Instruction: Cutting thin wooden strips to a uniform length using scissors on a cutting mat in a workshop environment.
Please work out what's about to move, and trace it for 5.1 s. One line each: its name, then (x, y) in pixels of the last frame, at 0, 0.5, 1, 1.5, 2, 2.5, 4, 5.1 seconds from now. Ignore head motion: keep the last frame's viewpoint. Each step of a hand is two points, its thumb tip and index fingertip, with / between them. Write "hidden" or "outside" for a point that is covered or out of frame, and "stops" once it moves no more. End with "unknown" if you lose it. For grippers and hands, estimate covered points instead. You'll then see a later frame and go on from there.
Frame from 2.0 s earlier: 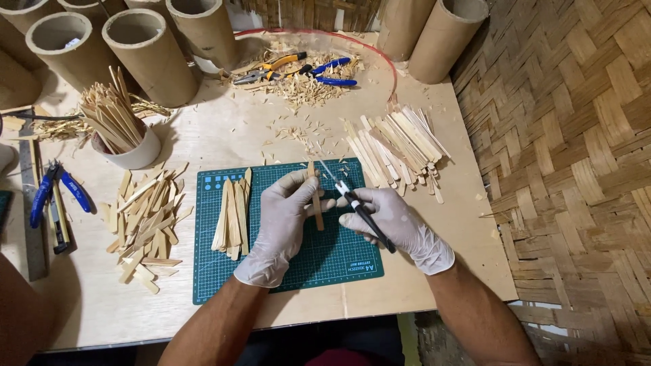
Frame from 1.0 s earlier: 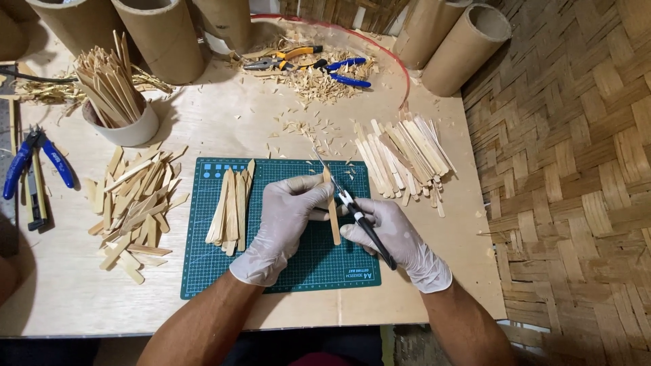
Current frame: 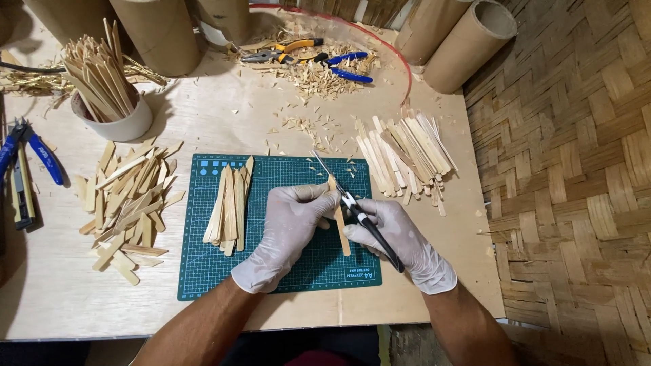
black and white scissors: (353, 205) (353, 207) (353, 206) (364, 184) (374, 181) (381, 177) (405, 163) (420, 155)
wooden craft stick: (339, 215) (340, 217) (341, 218) (330, 205) (331, 206) (309, 204) hidden hidden
left hand: (344, 194)/(338, 188) (345, 196)/(338, 189) (345, 197)/(338, 192) (334, 186)/(322, 163) (338, 188)/(328, 155) (322, 187)/(319, 166) (351, 205)/(351, 196) (354, 202)/(357, 189)
right hand: (343, 232)/(342, 217) (344, 233)/(342, 222) (342, 230)/(344, 219) (347, 210)/(351, 187) (354, 200)/(363, 173) (362, 195)/(375, 168) (401, 177)/(414, 157) (410, 174)/(421, 149)

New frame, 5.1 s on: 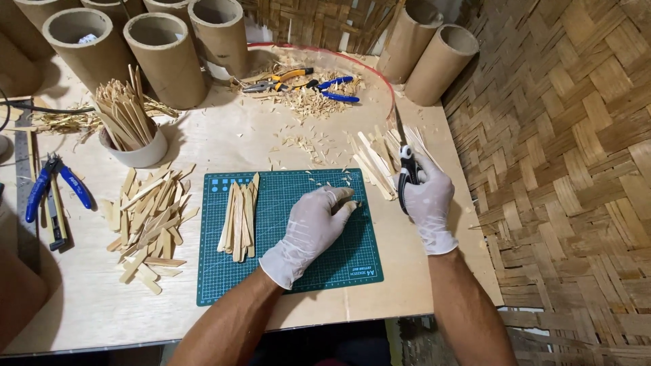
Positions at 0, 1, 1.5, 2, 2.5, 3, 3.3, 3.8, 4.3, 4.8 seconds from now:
black and white scissors: (407, 159) (397, 163) (387, 192) (345, 272) (337, 268) (336, 266) (335, 227) (336, 207) (336, 209) (341, 196)
wooden craft stick: hidden (364, 159) (330, 220) (317, 275) (315, 273) (314, 269) (315, 231) (320, 217) (321, 218) (309, 207)
left hand: (351, 203)/(353, 192) (364, 154)/(363, 159) (333, 207)/(337, 206) (315, 260)/(309, 246) (312, 258)/(305, 244) (310, 254)/(304, 242) (313, 213)/(309, 203) (320, 199)/(314, 189) (318, 200)/(312, 188) (303, 188)/(302, 184)
right hand: (399, 176)/(407, 153) (379, 183)/(390, 163) (374, 219)/(373, 192) (338, 305)/(334, 280) (330, 296)/(331, 277) (329, 296)/(329, 275) (329, 258)/(327, 246) (325, 231)/(324, 218) (324, 232)/(326, 224) (328, 217)/(328, 209)

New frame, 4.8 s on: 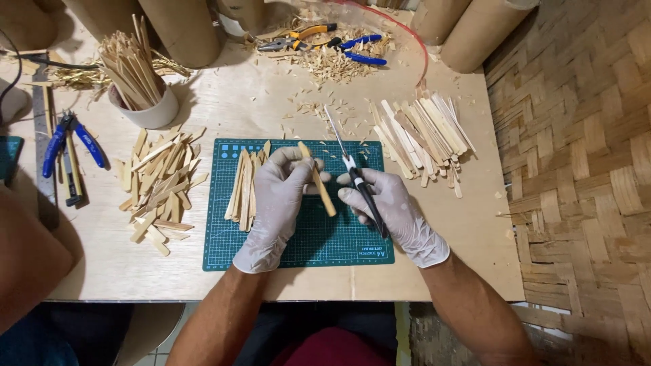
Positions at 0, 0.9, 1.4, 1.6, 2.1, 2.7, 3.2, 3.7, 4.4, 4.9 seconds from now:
black and white scissors: (353, 171) (344, 186) (344, 185) (344, 184) (346, 186) (347, 185) (354, 173) (401, 144) (448, 119) (462, 118)
wooden craft stick: (317, 180) (320, 184) (321, 186) (321, 186) (324, 186) (332, 196) (327, 192) (260, 190) (268, 192) (268, 192)
left hand: (312, 159)/(312, 154) (326, 161)/(319, 153) (327, 161)/(321, 155) (327, 161)/(321, 153) (330, 162)/(322, 154) (336, 170)/(330, 161) (331, 168)/(324, 160) (257, 161)/(246, 154) (424, 199)/(425, 174) (418, 192)/(420, 185)
right hand: (337, 193)/(338, 184) (334, 214)/(333, 195) (335, 213)/(334, 195) (335, 215)/(336, 198) (336, 214)/(338, 195) (332, 210)/(335, 197) (339, 200)/(341, 183) (380, 167)/(388, 142) (422, 136)/(434, 124) (412, 147)/(430, 119)

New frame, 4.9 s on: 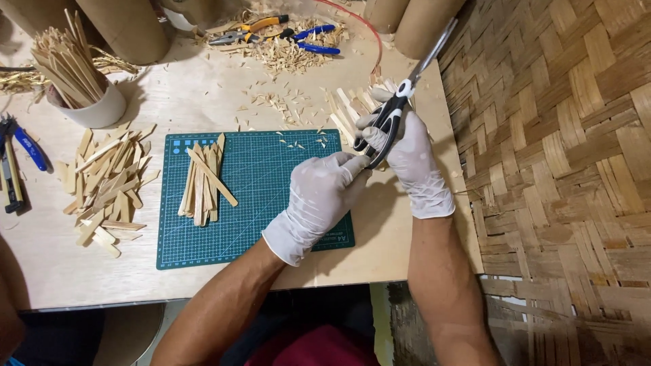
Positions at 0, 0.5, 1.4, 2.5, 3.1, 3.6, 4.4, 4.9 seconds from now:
black and white scissors: (402, 96) (407, 85) (416, 85) (407, 92) (359, 116) (324, 147) (304, 166) (305, 163)
wooden craft stick: hidden hidden hidden (353, 113) (334, 168) (287, 165) (276, 163) (285, 169)
left hand: (367, 172)/(368, 164) (335, 181)/(331, 160) (291, 191)/(301, 143) (320, 118)/(327, 116) (332, 182)/(330, 163) (283, 147)/(288, 138) (280, 144)/(277, 130) (289, 149)/(286, 134)
right hand: (357, 127)/(374, 99) (383, 109)/(404, 80) (396, 104)/(417, 80) (379, 117)/(394, 90) (333, 147)/(344, 118) (311, 167)/(311, 145) (296, 196)/(298, 178) (294, 194)/(294, 176)

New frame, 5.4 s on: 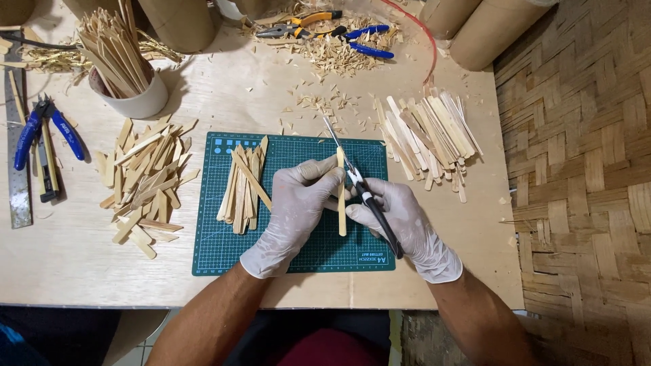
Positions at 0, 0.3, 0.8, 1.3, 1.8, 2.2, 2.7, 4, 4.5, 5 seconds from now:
black and white scissors: (357, 181) (357, 183) (364, 173) (360, 181) (353, 185) (353, 186) (353, 187) (445, 130) (414, 144) (432, 138)
wooden craft stick: (341, 191) (341, 193) (332, 182) (334, 181) (334, 183) (332, 186) (332, 188) (287, 179) (278, 178) (269, 177)
left hand: (340, 170)/(338, 156) (344, 171)/(341, 158) (336, 162)/(340, 157) (344, 154)/(336, 147) (341, 158)/(332, 149) (341, 159)/(331, 152) (342, 162)/(334, 154) (292, 147)/(284, 127) (309, 153)/(308, 140) (313, 181)/(298, 175)
right hand: (346, 214)/(345, 197) (346, 215)/(346, 199) (350, 202)/(353, 182) (345, 210)/(347, 184) (339, 216)/(340, 190) (340, 216)/(341, 191) (344, 216)/(342, 196) (416, 155)/(435, 133) (412, 161)/(421, 141) (426, 156)/(437, 140)

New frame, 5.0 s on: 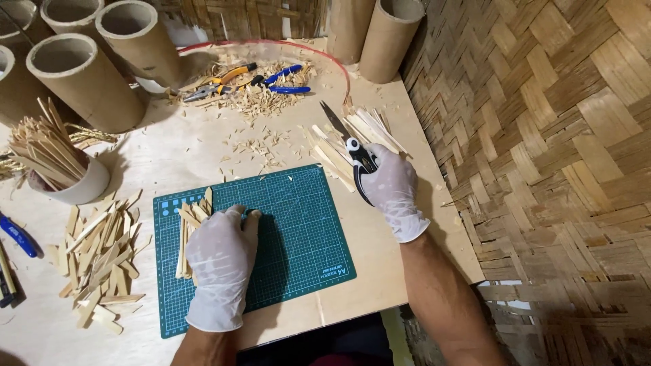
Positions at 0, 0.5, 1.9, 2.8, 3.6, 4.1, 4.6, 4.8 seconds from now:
black and white scissors: (355, 149) (357, 148) (299, 198) (298, 206) (298, 204) (296, 204) (299, 193) (298, 196)
wooden craft stick: hidden (313, 151) (267, 209) (274, 207) (286, 217) (283, 218) (268, 210) (267, 207)
left hand: (259, 215)/(245, 213) (311, 180)/(296, 168) (266, 194)/(261, 179) (271, 195)/(267, 180) (284, 202)/(282, 193) (281, 202)/(280, 195) (269, 196)/(267, 183) (260, 189)/(267, 181)
right hand: (354, 166)/(361, 150) (339, 169)/(346, 147) (289, 222)/(289, 207) (293, 236)/(292, 219) (292, 234)/(291, 221) (289, 231)/(291, 224) (290, 217)/(291, 206) (288, 220)/(289, 205)

